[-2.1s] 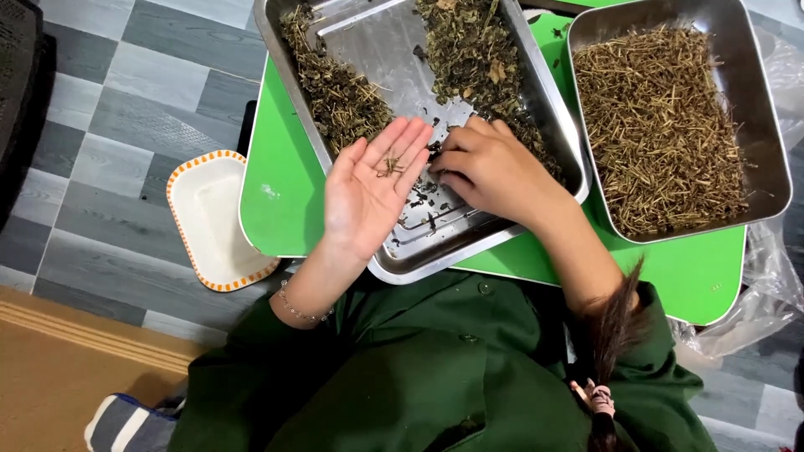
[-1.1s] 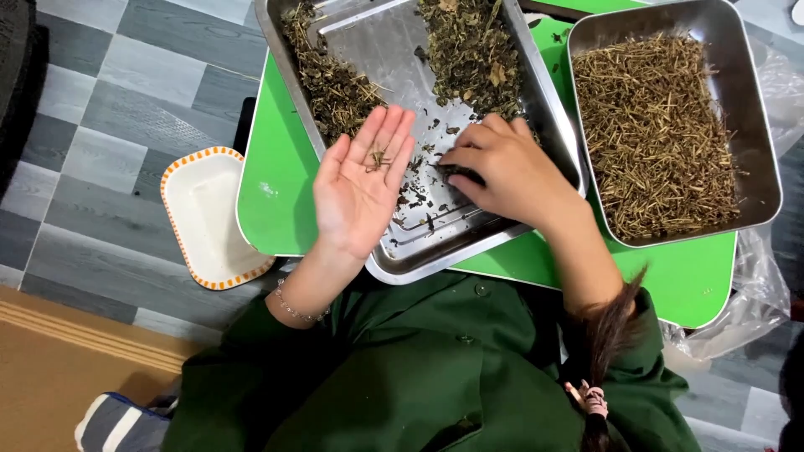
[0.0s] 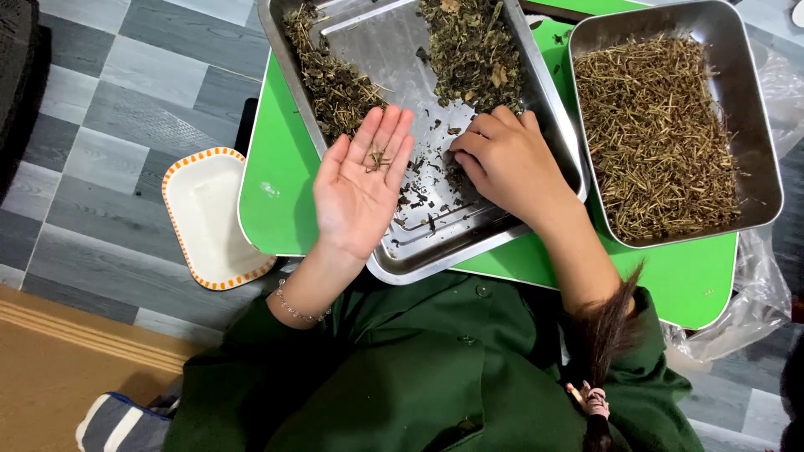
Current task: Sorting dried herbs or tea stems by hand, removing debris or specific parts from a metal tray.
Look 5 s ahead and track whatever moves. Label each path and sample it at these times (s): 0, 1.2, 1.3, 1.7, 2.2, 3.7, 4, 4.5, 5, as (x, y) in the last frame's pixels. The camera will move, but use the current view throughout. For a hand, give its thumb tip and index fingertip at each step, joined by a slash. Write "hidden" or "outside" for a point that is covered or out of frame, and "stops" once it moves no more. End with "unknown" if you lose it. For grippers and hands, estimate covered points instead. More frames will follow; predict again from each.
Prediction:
small bunch of dried stems: (378, 159) (383, 161) (381, 161) (347, 146) (323, 146) stops
left hand: (342, 135)/(373, 108) (349, 136)/(386, 108) (347, 136)/(382, 108) (312, 122)/(350, 90) (283, 126)/(319, 89) (291, 121)/(332, 89) (285, 120)/(328, 86) (281, 122)/(321, 89) (284, 117)/(321, 85)
right hand: (459, 154)/(459, 150) (420, 188)/(410, 173) (413, 217)/(405, 201) (391, 293)/(383, 205) (384, 241)/(408, 160) (434, 292)/(423, 219) (464, 258)/(491, 229) (438, 235)/(454, 163) (406, 192)/(436, 113)

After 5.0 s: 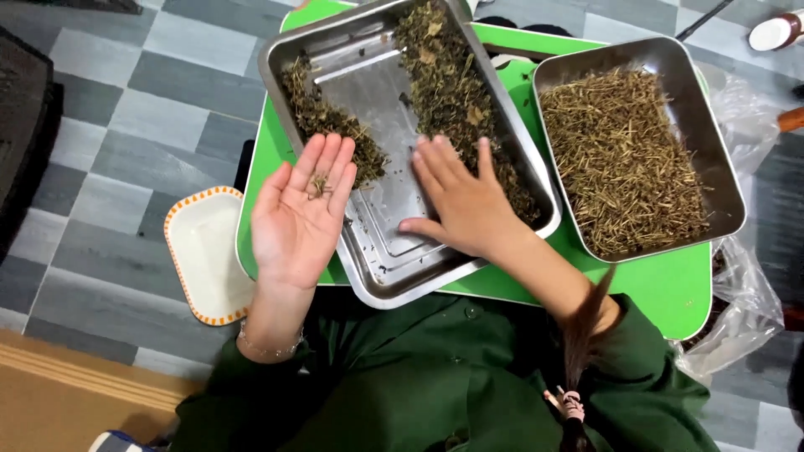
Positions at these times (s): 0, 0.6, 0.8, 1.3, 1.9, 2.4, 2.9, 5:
small bunch of dried stems: (319, 187) (460, 144) (554, 150) hidden hidden hidden hidden hidden
left hand: (283, 165)/(315, 136) (446, 96)/(493, 99) (568, 99)/(598, 117) (722, 110)/(714, 129) (666, 128)/(688, 107) (673, 171)/(668, 144) (632, 212)/(723, 191) unknown
right hand: (393, 227)/(419, 157) (467, 228)/(475, 218) (480, 233)/(487, 226) (492, 256)/(496, 246) (479, 271)/(487, 261) (461, 263)/(465, 250) (489, 268)/(500, 265) (782, 307)/outside

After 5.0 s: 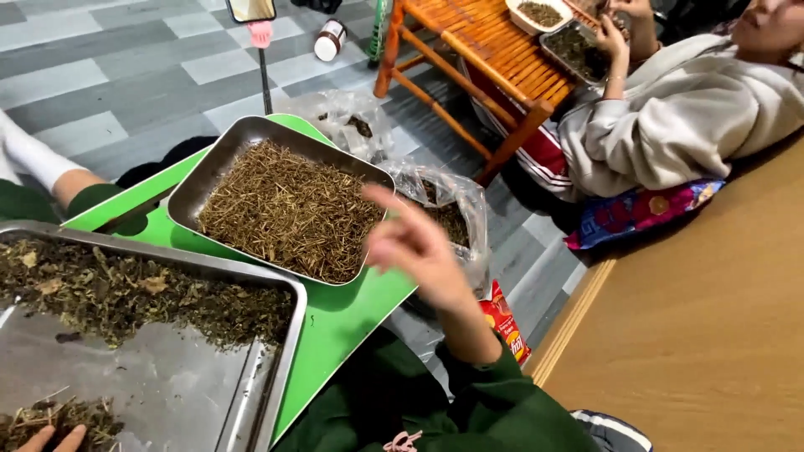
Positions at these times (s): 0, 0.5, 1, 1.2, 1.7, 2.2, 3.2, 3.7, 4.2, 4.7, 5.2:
right hand: (372, 251)/(368, 189) (119, 419)/(89, 373) (77, 436)/(78, 399) (139, 434)/(87, 401) outside/(75, 445) outside (163, 447)/(120, 439) (193, 396)/(160, 385) (181, 373)/(166, 365) (144, 356)/(137, 348) (136, 393)/(122, 396)

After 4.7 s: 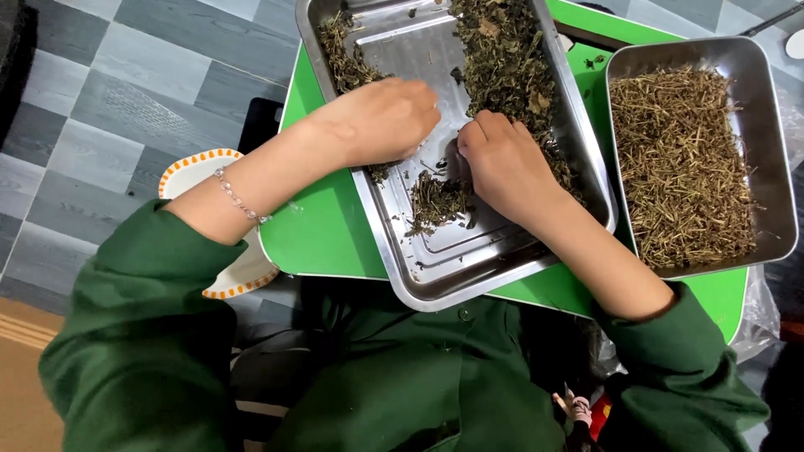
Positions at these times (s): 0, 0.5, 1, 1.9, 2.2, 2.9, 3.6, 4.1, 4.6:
few thin brown stem pieces: hidden hidden hidden (405, 211) (355, 195) (373, 209) (377, 204) stops
left hand: (415, 134)/(416, 122) (380, 107)/(379, 94) (342, 129)/(362, 119) (381, 173)/(421, 161) (331, 159)/(379, 128) (353, 173)/(402, 150) (358, 170)/(404, 145) stops
right hand: (466, 151)/(468, 141) (446, 173)/(436, 165) (438, 170)/(437, 171) (432, 180)/(412, 168) (445, 161)/(438, 156) (436, 160)/(430, 154) (445, 169)/(445, 161) (475, 173)/(459, 163) (478, 179)/(472, 175)

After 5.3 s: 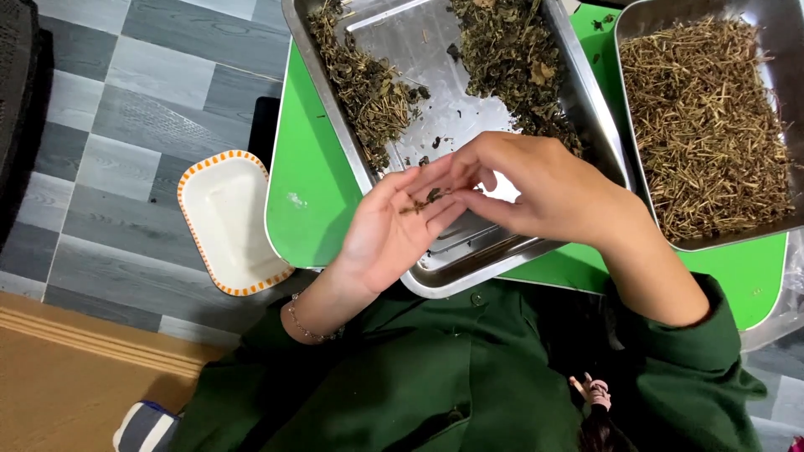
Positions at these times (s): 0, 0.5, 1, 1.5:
short stem with dark leaf: (437, 193) (456, 183) (464, 187) (468, 174)
left hand: (411, 174)/(454, 161) (441, 196)/(464, 174) (448, 203)/(470, 186) (438, 189)/(464, 168)
right hand: (468, 201)/(466, 177) (479, 178)/(475, 164) (484, 182)/(471, 173) (493, 157)/(485, 140)

